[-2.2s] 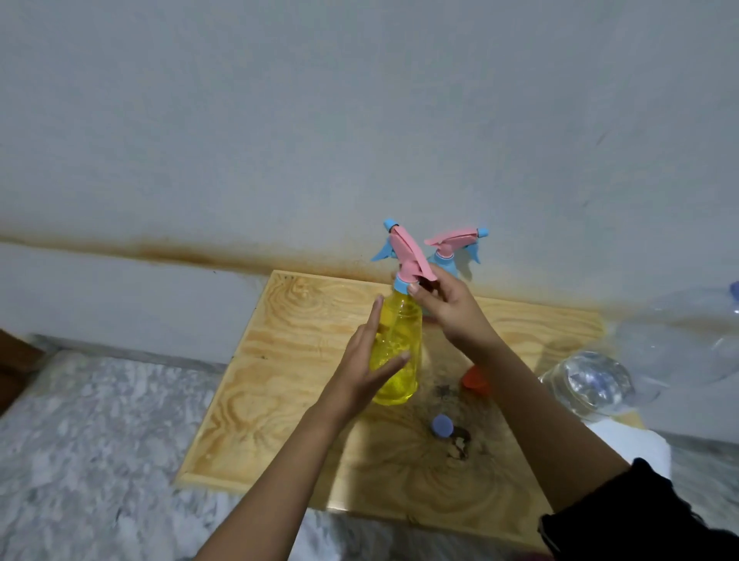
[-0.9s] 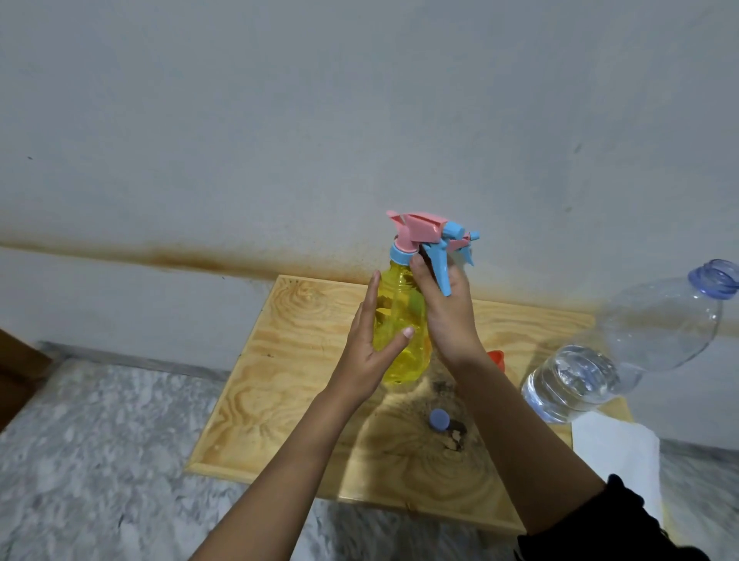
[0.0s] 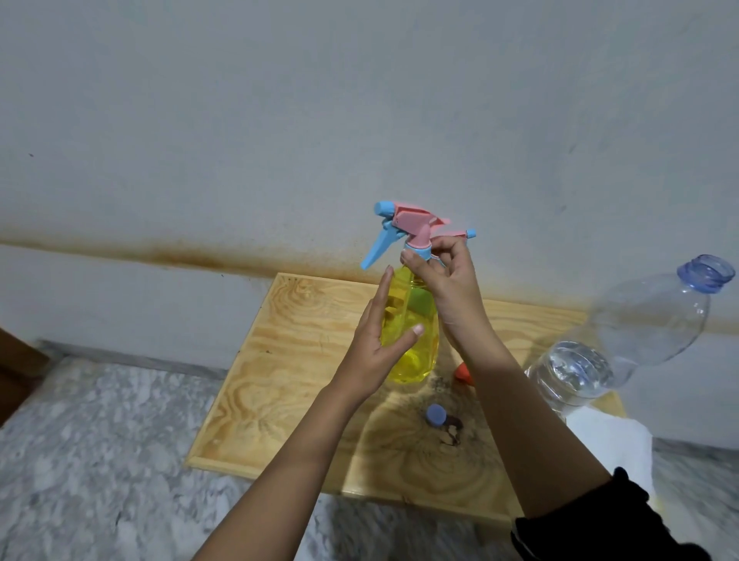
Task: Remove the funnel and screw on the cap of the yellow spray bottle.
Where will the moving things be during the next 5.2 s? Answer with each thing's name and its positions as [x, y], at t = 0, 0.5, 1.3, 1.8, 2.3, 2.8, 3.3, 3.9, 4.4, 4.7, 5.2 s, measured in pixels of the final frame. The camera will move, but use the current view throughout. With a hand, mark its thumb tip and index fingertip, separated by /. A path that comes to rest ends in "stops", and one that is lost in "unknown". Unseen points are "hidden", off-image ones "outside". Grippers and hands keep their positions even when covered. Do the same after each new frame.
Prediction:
yellow spray bottle: [411, 324] [409, 325] [403, 316] [400, 311] [397, 309] [398, 305] [396, 305] [395, 315] [399, 312] [402, 314] [409, 317]
pink and blue trigger spray cap: [413, 224] [421, 217] [435, 212] [418, 199] [429, 205] [391, 193] [409, 199] [408, 210] [428, 214] stops
left hand: [424, 321]/[393, 264] [421, 322]/[391, 263] [419, 317]/[388, 256] [416, 312]/[382, 251] [415, 312]/[381, 248] [410, 309]/[375, 248] [410, 309]/[375, 247] [412, 320]/[373, 261] [418, 319]/[383, 257] [425, 322]/[384, 260] [433, 342]/[388, 268]
right hand: [401, 256]/[422, 246] [414, 246]/[405, 248] [400, 245]/[427, 234] [412, 239]/[419, 232] [403, 233]/[396, 223] [403, 241]/[418, 220] [403, 236]/[414, 221] [408, 242]/[398, 227] [406, 240]/[403, 229] [397, 244]/[403, 243] [409, 248]/[406, 238]

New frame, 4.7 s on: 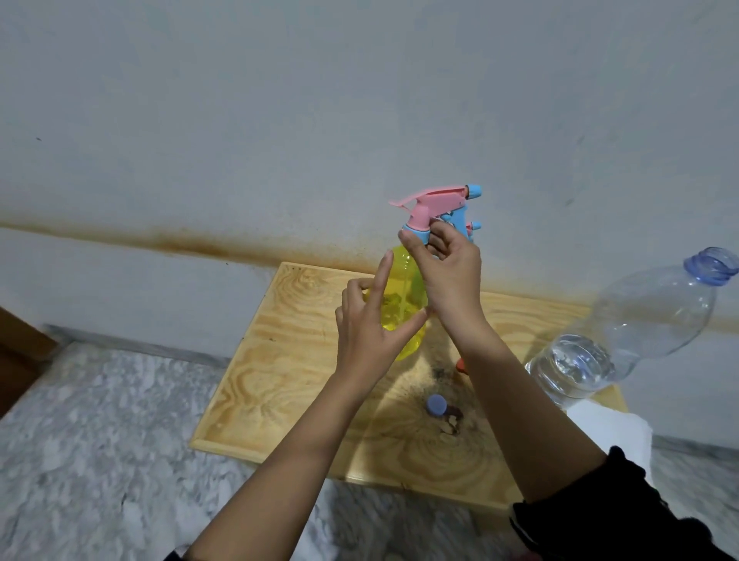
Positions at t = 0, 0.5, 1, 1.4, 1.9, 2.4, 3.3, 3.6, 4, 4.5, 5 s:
yellow spray bottle: [405, 302] [412, 306] [407, 320] [407, 343] [370, 409] [345, 445] [354, 527] [348, 528] [348, 528] [341, 527] [335, 493]
pink and blue trigger spray cap: [435, 205] [433, 208] [426, 224] [425, 240] [401, 277] [396, 313] [355, 393] [350, 390] [345, 392] [348, 391] [353, 368]
left hand: [428, 310]/[389, 248] [435, 331]/[392, 256] [425, 348]/[389, 271] [428, 366]/[388, 290] [399, 433]/[349, 343] [325, 421]/[327, 376] [296, 449]/[283, 445] [301, 442]/[287, 438] [296, 439]/[288, 430] [289, 445]/[280, 432] [297, 447]/[288, 438]
right hand: [402, 232]/[408, 231] [413, 237]/[410, 227] [414, 251]/[406, 241] [406, 263]/[434, 246] [360, 276]/[384, 280] [371, 298]/[373, 318] [343, 396]/[337, 411] [341, 398]/[336, 411] [335, 401]/[333, 420] [338, 401]/[333, 419] [341, 368]/[341, 383]

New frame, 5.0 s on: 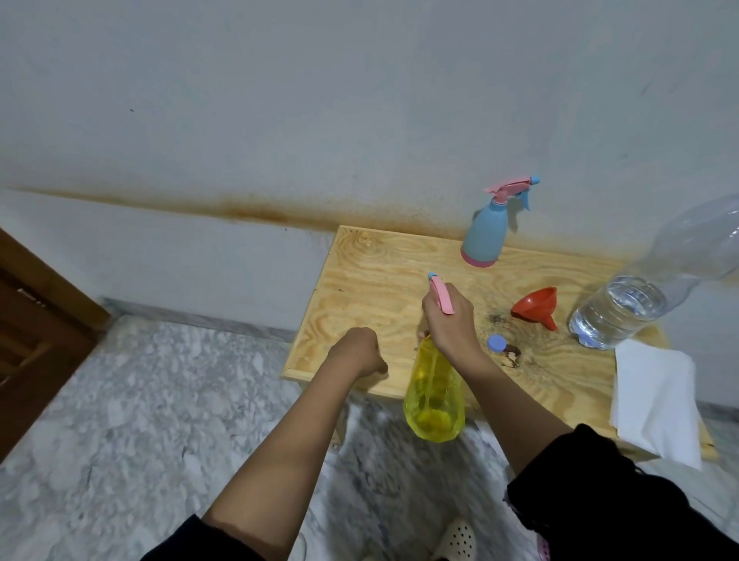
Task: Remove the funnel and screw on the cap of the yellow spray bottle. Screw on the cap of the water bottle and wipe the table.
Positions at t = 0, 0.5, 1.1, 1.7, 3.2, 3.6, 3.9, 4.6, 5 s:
yellow spray bottle: [435, 391] [438, 308] [430, 251] [429, 240] [426, 231] stops
pink and blue trigger spray cap: [441, 295] [452, 226] [452, 201] [448, 185] [446, 177] stops
large clear water bottle: [661, 270] [661, 270] [661, 270] [661, 270] [661, 270] [661, 270] [661, 270] [681, 263] [677, 265]
blue water bottle cap: [497, 342] [497, 342] [497, 342] [497, 342] [497, 342] [497, 342] [497, 342] [498, 347] [619, 336]
left hand: [386, 368]/[376, 362] [458, 317]/[430, 287] [444, 252]/[447, 219] [428, 244]/[431, 209] [436, 228]/[423, 205] [433, 225]/[422, 209] [466, 231]/[461, 225] [691, 265]/[683, 213] [689, 264]/[680, 213]
right hand: [429, 297]/[431, 307] [438, 227]/[439, 228] [437, 214]/[453, 193] [436, 187]/[465, 186] [439, 182]/[464, 183] [452, 197]/[469, 189] [494, 233]/[502, 224] [496, 344]/[496, 347] [606, 331]/[626, 326]

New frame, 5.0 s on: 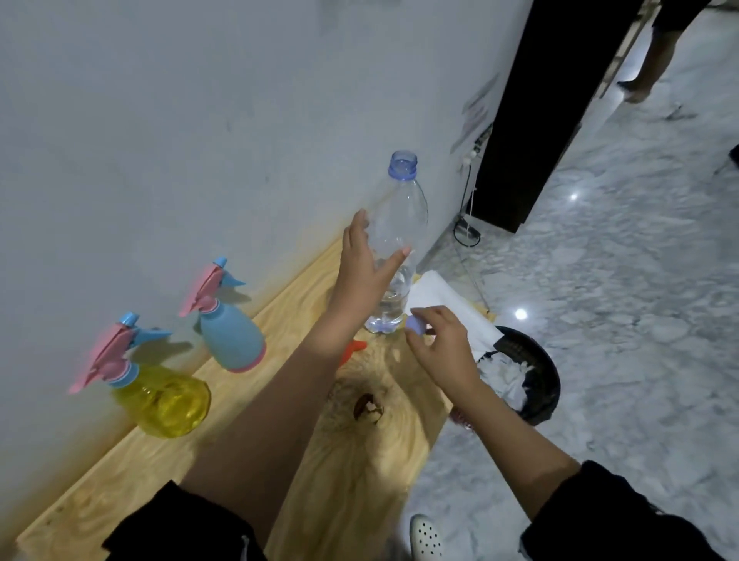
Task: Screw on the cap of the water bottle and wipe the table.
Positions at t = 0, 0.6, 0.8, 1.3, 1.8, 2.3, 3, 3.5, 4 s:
large clear water bottle: [394, 246] [409, 250] [412, 248] [411, 246] [410, 246] [407, 246] [405, 247] [406, 249] [411, 245]
blue water bottle cap: [416, 324] [403, 160] [402, 163] [401, 164] [402, 163] [398, 162] [402, 163] stops
left hand: [406, 247]/[359, 210] [403, 247]/[358, 212] [403, 248]/[358, 212] [400, 248]/[358, 212] [401, 247]/[360, 210] [398, 248]/[357, 211] [400, 248]/[358, 213] [401, 249]/[360, 213] [389, 294]/[355, 258]
right hand: [408, 331]/[410, 312] [406, 159]/[393, 142] [406, 159]/[388, 149] [405, 167]/[389, 149] [396, 172]/[382, 147] [391, 169]/[389, 151] [390, 166]/[386, 157] [387, 169]/[398, 159] [394, 220]/[405, 179]

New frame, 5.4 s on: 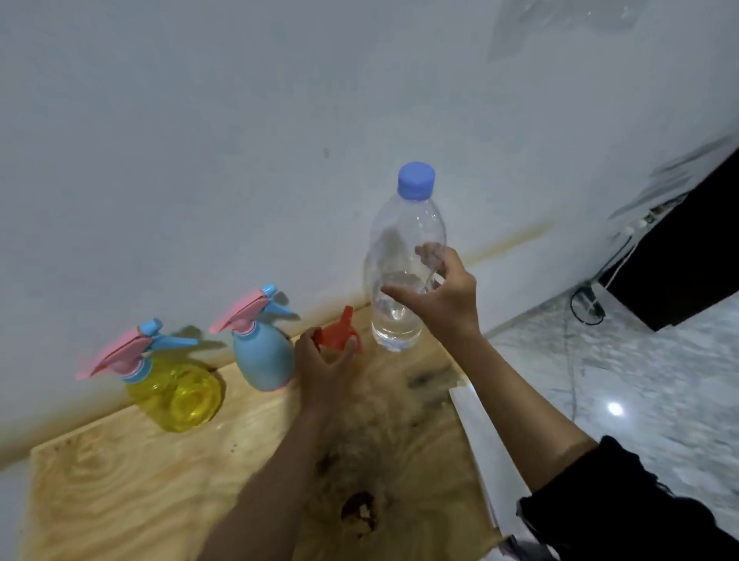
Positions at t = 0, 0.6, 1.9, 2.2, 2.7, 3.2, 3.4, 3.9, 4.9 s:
large clear water bottle: [404, 264] [386, 245] stops
blue water bottle cap: [416, 180] [398, 164] stops
white paper towel sheet: [491, 463] [491, 463] [491, 463] [498, 445] [503, 446] [506, 445] [514, 444] [546, 400] [383, 465]
left hand: [357, 335]/[324, 328] [357, 350]/[329, 331] [398, 459]/[373, 413] [399, 461]/[375, 413] [398, 460]/[374, 413] [397, 459]/[373, 412] [398, 462]/[374, 413] [395, 496]/[361, 455] outside
right hand: [385, 288]/[423, 251] [371, 273]/[397, 235] [489, 435]/[496, 416] [519, 442]/[528, 430] [537, 431]/[542, 438] [538, 433]/[537, 428] [540, 432]/[538, 425] [561, 390]/[555, 387] [367, 484]/[366, 476]

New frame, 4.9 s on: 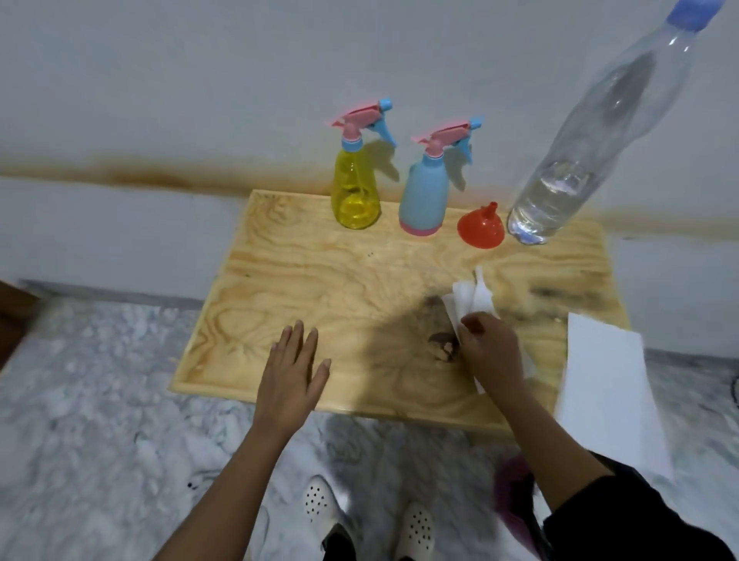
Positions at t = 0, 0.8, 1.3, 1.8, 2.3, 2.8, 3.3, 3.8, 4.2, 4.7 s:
white paper towel sheet: [483, 324] [390, 294] [355, 278] [312, 246] [295, 263] [366, 288] [517, 315] [450, 351] [348, 349] [336, 362]
left hand: [327, 360]/[312, 326] [246, 324]/[221, 297] [249, 326]/[226, 306] [250, 327]/[228, 307] [248, 327]/[227, 306] [256, 330]/[223, 304] [305, 332]/[258, 314] [285, 359]/[264, 319] [261, 380]/[251, 340] [253, 393]/[251, 350]
right hand: [463, 329]/[463, 326] [360, 287]/[388, 268] [310, 268]/[347, 246] [261, 240]/[295, 218] [245, 287]/[261, 245] [325, 309]/[333, 273] [480, 314]/[509, 295] [400, 340]/[445, 333] [307, 357]/[342, 328] [325, 380]/[338, 345]

